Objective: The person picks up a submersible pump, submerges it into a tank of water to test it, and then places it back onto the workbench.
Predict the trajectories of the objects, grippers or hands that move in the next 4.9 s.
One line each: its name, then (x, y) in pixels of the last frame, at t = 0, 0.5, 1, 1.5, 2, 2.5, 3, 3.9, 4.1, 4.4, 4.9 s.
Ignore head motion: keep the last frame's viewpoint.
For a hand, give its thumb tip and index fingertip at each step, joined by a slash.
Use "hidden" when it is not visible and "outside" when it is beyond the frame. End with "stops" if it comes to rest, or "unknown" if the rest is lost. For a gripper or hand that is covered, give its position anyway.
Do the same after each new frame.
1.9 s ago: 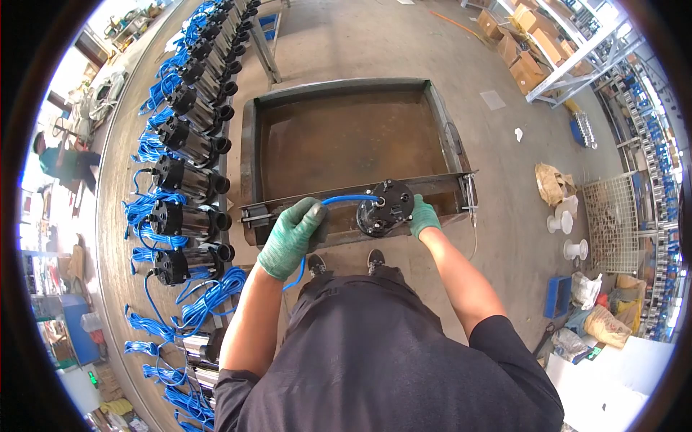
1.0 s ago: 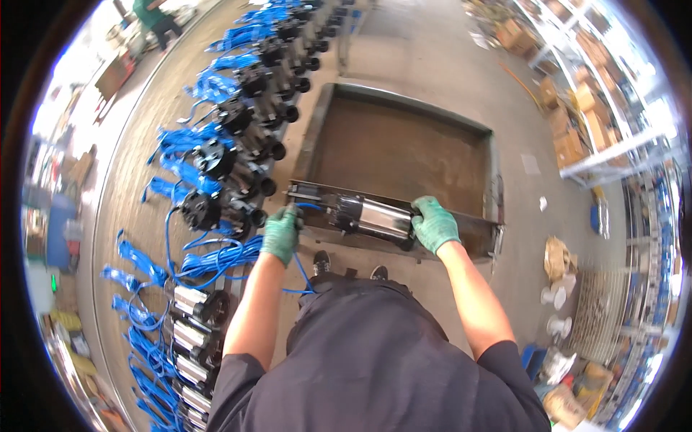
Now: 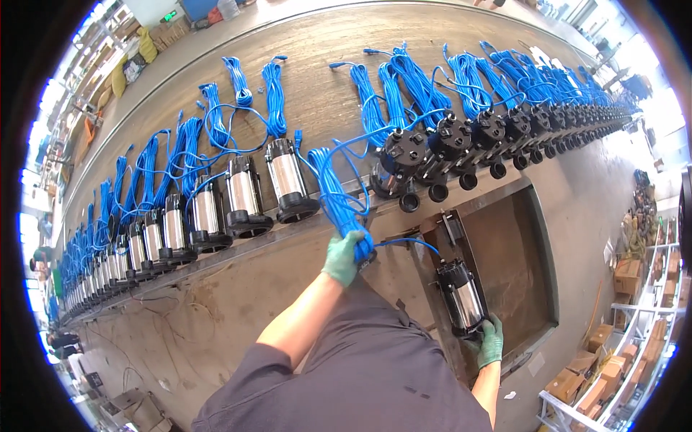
steel and black submersible pump: (462, 297) (432, 284) (347, 217) (323, 165) stops
bundled blue power cable: (339, 205) (157, 189) (108, 145) (71, 100) (278, 54) (303, 85) stops
steel and black submersible pump: (398, 164) (398, 164) (398, 164) (398, 164) (398, 164) (398, 164) (416, 199) (451, 298) (453, 300) (450, 297) (446, 284)
left hand: (363, 234)/(360, 227) (237, 266)/(209, 211) unknown
right hand: (485, 322)/(489, 313) (461, 309)/(463, 298) (378, 238)/(378, 235) (332, 172)/(338, 177) (398, 215)/(394, 214) (458, 274)/(450, 272) (448, 280)/(447, 272) (481, 331)/(490, 325) (479, 331)/(490, 326) (478, 329)/(489, 322) (471, 382)/(472, 388)

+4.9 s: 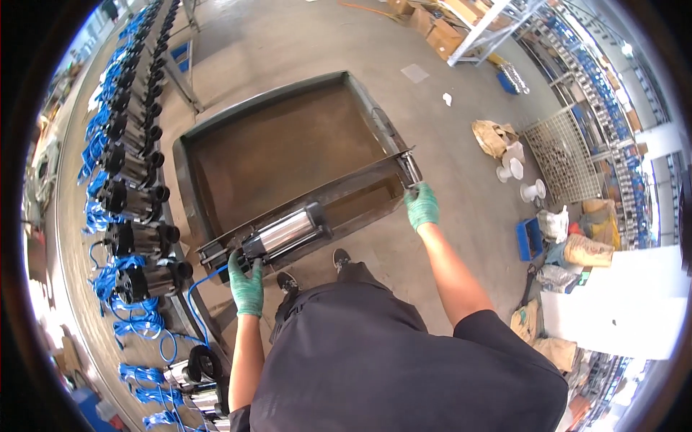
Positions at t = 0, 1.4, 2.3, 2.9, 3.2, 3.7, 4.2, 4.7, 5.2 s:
metal T-handle air fitting: (409, 173) (344, 211) (339, 214) (344, 215) stops
left hand: (259, 261)/(241, 249) (268, 260)/(247, 243) (269, 260)/(250, 244) (272, 261)/(252, 242) (271, 260)/(252, 241) (273, 256)/(256, 240) stops
right hand: (404, 193)/(414, 189) (343, 213)/(340, 210) (339, 204)/(339, 206) (348, 208)/(341, 203) (344, 209)/(340, 209) (347, 200)/(346, 196) (346, 203)/(343, 205) (347, 213)/(343, 198) (354, 216)/(342, 199)

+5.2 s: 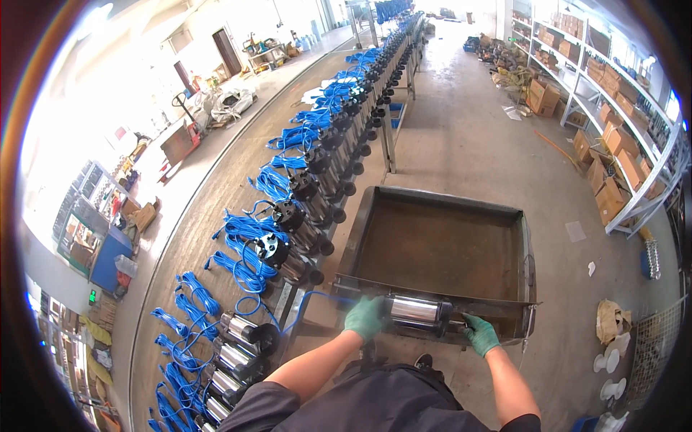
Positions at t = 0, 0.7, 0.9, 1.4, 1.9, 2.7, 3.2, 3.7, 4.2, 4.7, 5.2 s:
metal T-handle air fitting: (347, 287) (347, 287) (347, 287) (347, 287) (347, 287) (347, 287) (347, 287) (349, 291) (349, 298) (355, 304) (356, 300)
metal air nozzle with hose: (530, 325) (513, 327) (521, 322) (474, 345) (472, 344) (531, 321) (529, 324) stops
left hand: (387, 317)/(382, 305) (377, 324)/(372, 307) (383, 320)/(378, 301) (386, 316)/(372, 304) (382, 314)/(368, 306) (375, 311)/(365, 304) (352, 302)/(348, 295) (333, 291)/(338, 285) (336, 290)/(340, 292) (346, 295)/(347, 302) (350, 304)/(355, 298)
right hand: (462, 332)/(463, 313) (514, 302)/(521, 305) (515, 302)/(518, 300) (477, 322)/(473, 323) (477, 317)/(473, 323) (532, 310)/(533, 313) (502, 296)/(512, 286) (435, 298)/(440, 291) stops

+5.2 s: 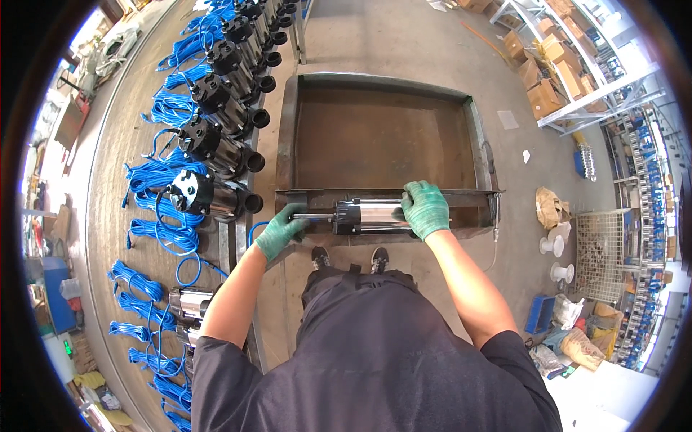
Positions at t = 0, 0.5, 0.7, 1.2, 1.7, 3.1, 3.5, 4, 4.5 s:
left hand: (303, 223)/(305, 213) (304, 222)/(306, 210) (307, 224)/(307, 207) (293, 214)/(301, 210) (301, 226)/(298, 221) (295, 224)/(288, 217) (295, 220)/(293, 216) (295, 199)/(293, 226) (295, 221)/(295, 214)

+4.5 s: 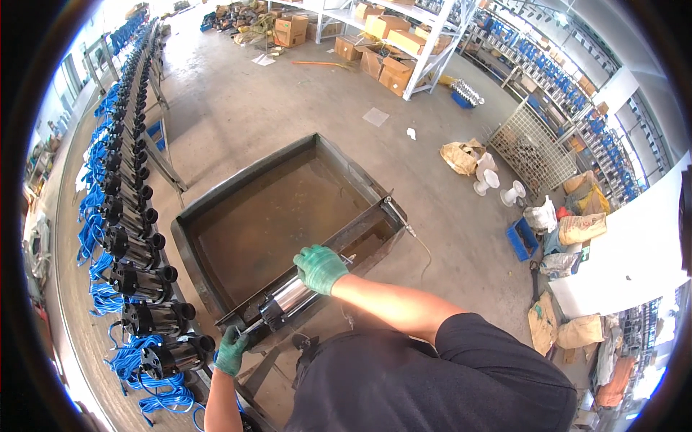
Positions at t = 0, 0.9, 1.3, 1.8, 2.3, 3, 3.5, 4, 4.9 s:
metal T-handle air fitting: (249, 329) (240, 334) (244, 336) (251, 332) (256, 329) (261, 331) (258, 332) (245, 255) (245, 255)
metal air nozzle with hose: (401, 217) (401, 217) (385, 215) (273, 328) (247, 360) (253, 363) (252, 361) (333, 273) (406, 211)
left hand: (246, 336)/(243, 330) (232, 340)/(226, 334) (244, 349)/(234, 344) (240, 313)/(249, 306) (219, 336)/(230, 340) (230, 328)/(240, 334) (221, 334)/(232, 337) (289, 241)/(298, 238) (226, 368)/(211, 360)
right hand: (301, 270)/(303, 264) (333, 243)/(334, 235) (385, 224)/(386, 229) (293, 341)/(282, 331) (303, 270)/(305, 264) (305, 267)/(304, 263) (304, 270)/(303, 264) (346, 286)/(344, 266) (345, 254)/(340, 240)

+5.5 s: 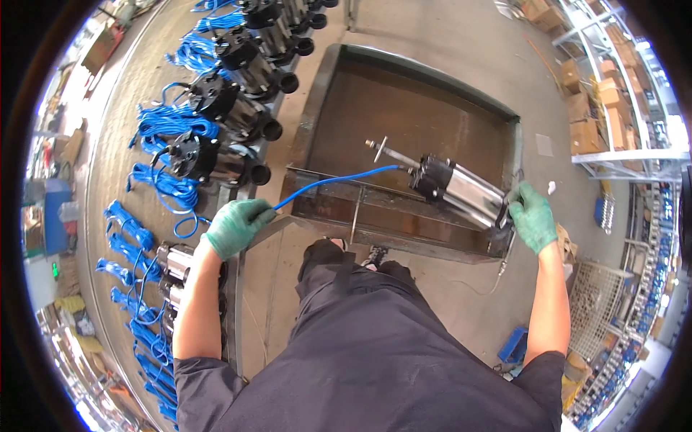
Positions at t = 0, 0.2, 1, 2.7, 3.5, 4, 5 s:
steel and black submersible pump: (463, 194) (457, 173) (413, 158) stops
left hand: (275, 212)/(272, 210) (341, 176)/(331, 176) (347, 156)/(335, 166) (337, 152)/(325, 162) stops
right hand: (513, 204)/(510, 201) (492, 177)/(495, 172) (440, 166)/(443, 158) (484, 191)/(485, 198) unknown

